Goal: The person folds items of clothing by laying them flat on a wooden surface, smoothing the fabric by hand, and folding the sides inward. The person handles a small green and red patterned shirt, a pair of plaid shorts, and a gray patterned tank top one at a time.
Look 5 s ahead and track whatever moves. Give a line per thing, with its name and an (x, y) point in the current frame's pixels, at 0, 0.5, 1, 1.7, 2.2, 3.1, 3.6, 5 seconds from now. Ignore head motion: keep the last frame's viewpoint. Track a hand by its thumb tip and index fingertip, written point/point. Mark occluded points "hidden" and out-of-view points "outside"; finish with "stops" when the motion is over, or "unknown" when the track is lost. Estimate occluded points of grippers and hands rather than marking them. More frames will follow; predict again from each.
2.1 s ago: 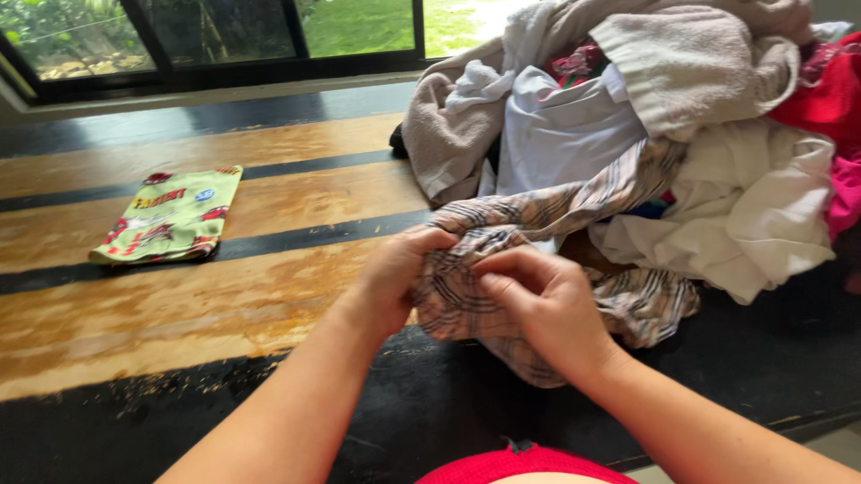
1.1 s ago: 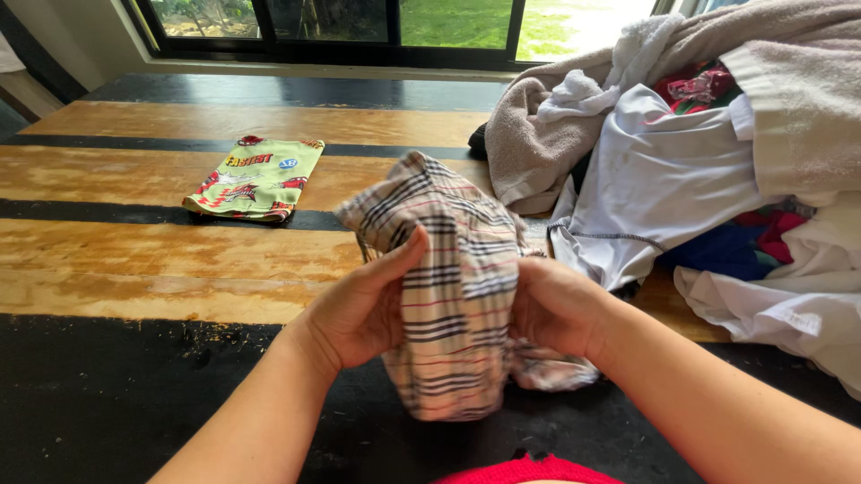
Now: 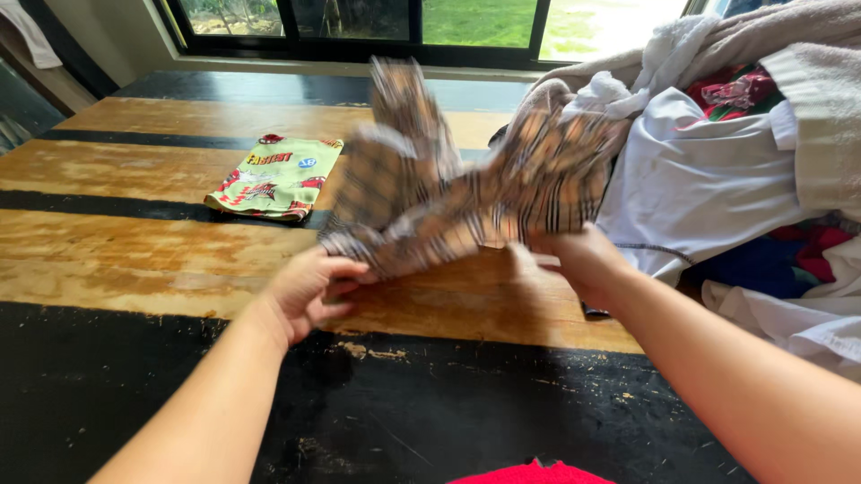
beige plaid garment: (451, 195) (463, 276) (491, 305) (503, 307) (527, 354) (450, 252) (471, 276) (443, 260)
left hand: (357, 263)/(362, 261) (355, 284)/(369, 275) (373, 274)/(398, 243) (430, 269)/(466, 270) (413, 234)/(362, 236) (320, 182)/(350, 188) (403, 269)/(401, 297) (384, 289)/(367, 288)
right hand: (533, 238)/(527, 230) (599, 278)/(573, 282) (554, 298)/(538, 279) (518, 261)/(494, 253) (533, 225)/(539, 233) (560, 159)/(550, 164) (569, 194)/(547, 199) (515, 281)/(528, 270)

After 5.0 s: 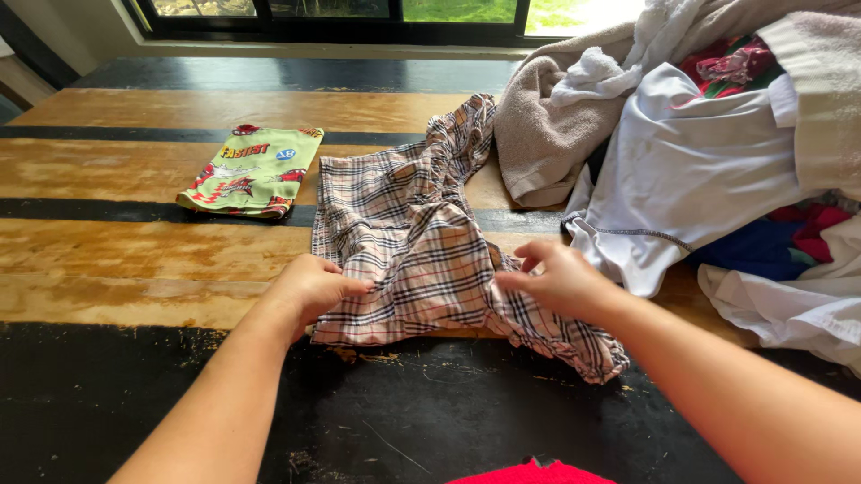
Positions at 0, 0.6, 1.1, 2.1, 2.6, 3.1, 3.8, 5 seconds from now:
beige plaid garment: (430, 255) (456, 292) (460, 292) (459, 329) (442, 310) (450, 301) (434, 292) (450, 330)
left hand: (370, 290)/(352, 288) (364, 347)/(349, 339) (375, 301)/(361, 277) (472, 364)/(425, 296) (471, 353)/(419, 278) (426, 252)/(390, 211) (381, 187)/(368, 175) (386, 245)/(359, 223)
right hand: (505, 273)/(518, 260) (613, 323)/(608, 321) (589, 315)/(565, 307) (500, 325)/(498, 287) (473, 284)/(493, 270) (449, 260)/(442, 228) (478, 135)/(468, 148) (431, 220)/(435, 195)

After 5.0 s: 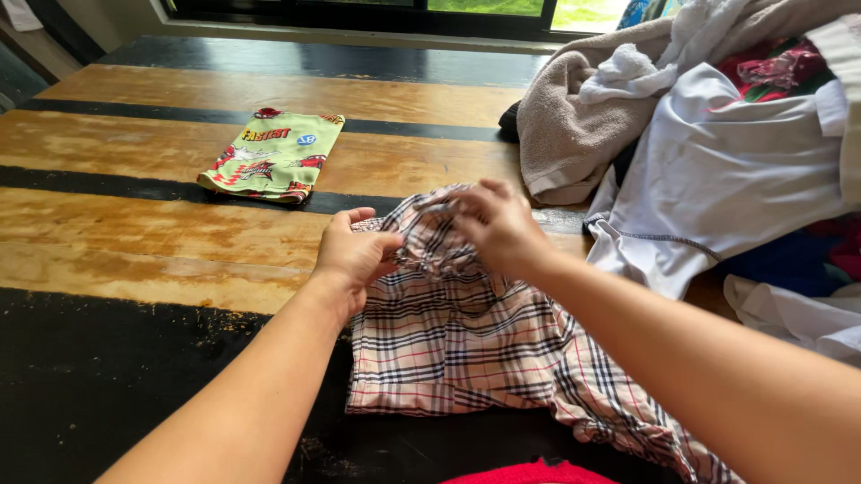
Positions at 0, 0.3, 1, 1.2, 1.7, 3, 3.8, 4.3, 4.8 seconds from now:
beige plaid garment: (464, 323) (447, 316) (461, 275) (459, 276) (460, 280) (438, 271) (478, 237) (478, 291) (507, 281)
left hand: (404, 233)/(376, 210) (373, 266)/(367, 228) (426, 246)/(416, 202) (428, 360)/(424, 281) (376, 313)/(393, 313) (429, 302)/(434, 254) (425, 203)/(459, 223) (455, 251)/(442, 276) (429, 272)/(442, 261)
right hand: (451, 210)/(456, 184) (434, 276)/(436, 233) (611, 290)/(545, 265) (603, 329)/(539, 288) (569, 188)/(543, 182) (449, 318)/(448, 273) (583, 206)/(531, 211) (519, 285)/(500, 285) (539, 290)/(523, 242)

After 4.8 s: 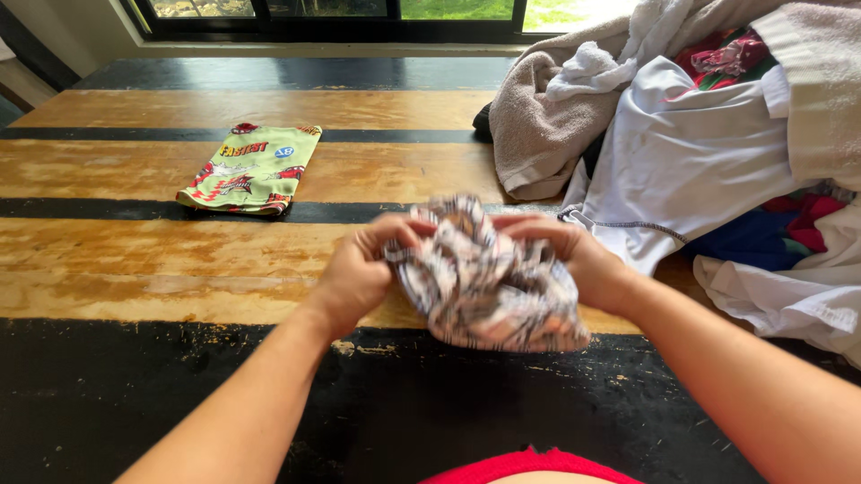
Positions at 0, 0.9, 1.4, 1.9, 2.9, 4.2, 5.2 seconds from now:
beige plaid garment: (484, 276) (476, 274) (469, 295) (449, 308) (454, 307) (282, 197) (279, 139)
green and red patterned shirt: (252, 169) (252, 169) (252, 169) (252, 169) (252, 169) (252, 169) (201, 158)
left hand: (408, 270)/(418, 258) (427, 218)/(442, 227) (489, 329)/(531, 275) (380, 311)/(337, 272) (409, 297)/(398, 270) (270, 186)/(284, 178) (318, 187)/(299, 152)
right hand: (514, 282)/(496, 237) (517, 238)/(499, 244) (575, 238)/(547, 249) (498, 349)/(490, 299) (513, 356)/(517, 262) (370, 200)/(368, 221) (362, 238)/(366, 242)

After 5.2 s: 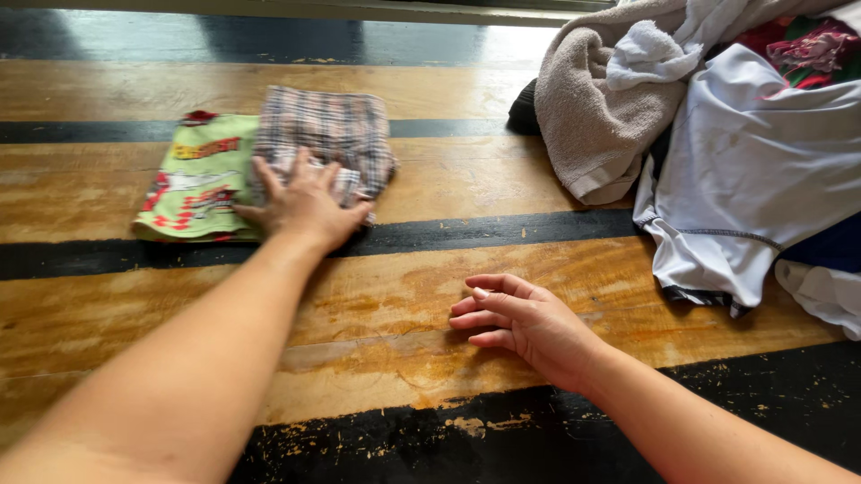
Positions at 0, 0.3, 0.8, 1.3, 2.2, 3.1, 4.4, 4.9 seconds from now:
beige plaid garment: (323, 148) (198, 139) (239, 139) (243, 143) (258, 161) stops
green and red patterned shirt: (204, 177) (67, 175) (89, 184) stops
gray patterned tank top: (747, 161) (747, 161) (747, 161) (747, 161) (747, 161) (757, 187) (548, 332) (575, 350)
left hand: (377, 210)/(338, 160) (262, 183)/(223, 145) (306, 184)/(296, 146) (346, 186)/(333, 163) (548, 295)/(521, 270) outside (657, 328)/(661, 318) (784, 324)/(796, 350)
right hand: (483, 289)/(468, 286) (494, 287)/(475, 282) (493, 285)/(474, 283) (496, 284)/(475, 282) (697, 262)/(694, 247) outside (772, 285)/(728, 295) (742, 383)/(708, 268)

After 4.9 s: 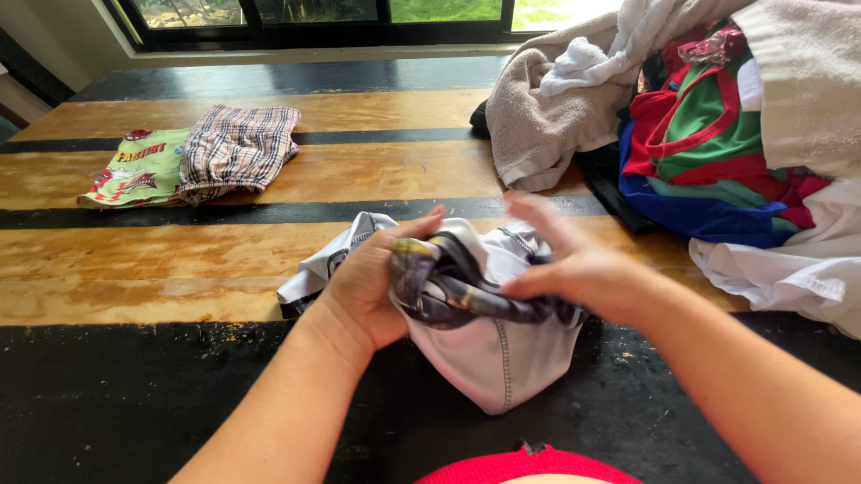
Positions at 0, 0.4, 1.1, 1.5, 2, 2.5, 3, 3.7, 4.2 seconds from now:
gray patterned tank top: (471, 302) (483, 313) (511, 309) (500, 311) (500, 316) (498, 314) (494, 317) (497, 309) (483, 302)
left hand: (442, 206)/(468, 231) (435, 288)/(415, 268) (460, 259)/(476, 259) (447, 213)/(474, 218) (452, 265)/(468, 248) (465, 230)/(483, 226) (463, 281)/(464, 253) (460, 217)/(476, 206) (464, 219)/(473, 210)
right hand: (510, 288)/(504, 207) (528, 225)/(509, 240) (559, 197)/(538, 202) (541, 215)/(546, 183) (557, 196)/(540, 207) (535, 228)/(532, 193) (591, 166)/(580, 177) (545, 237)/(544, 241) (525, 256)/(510, 252)

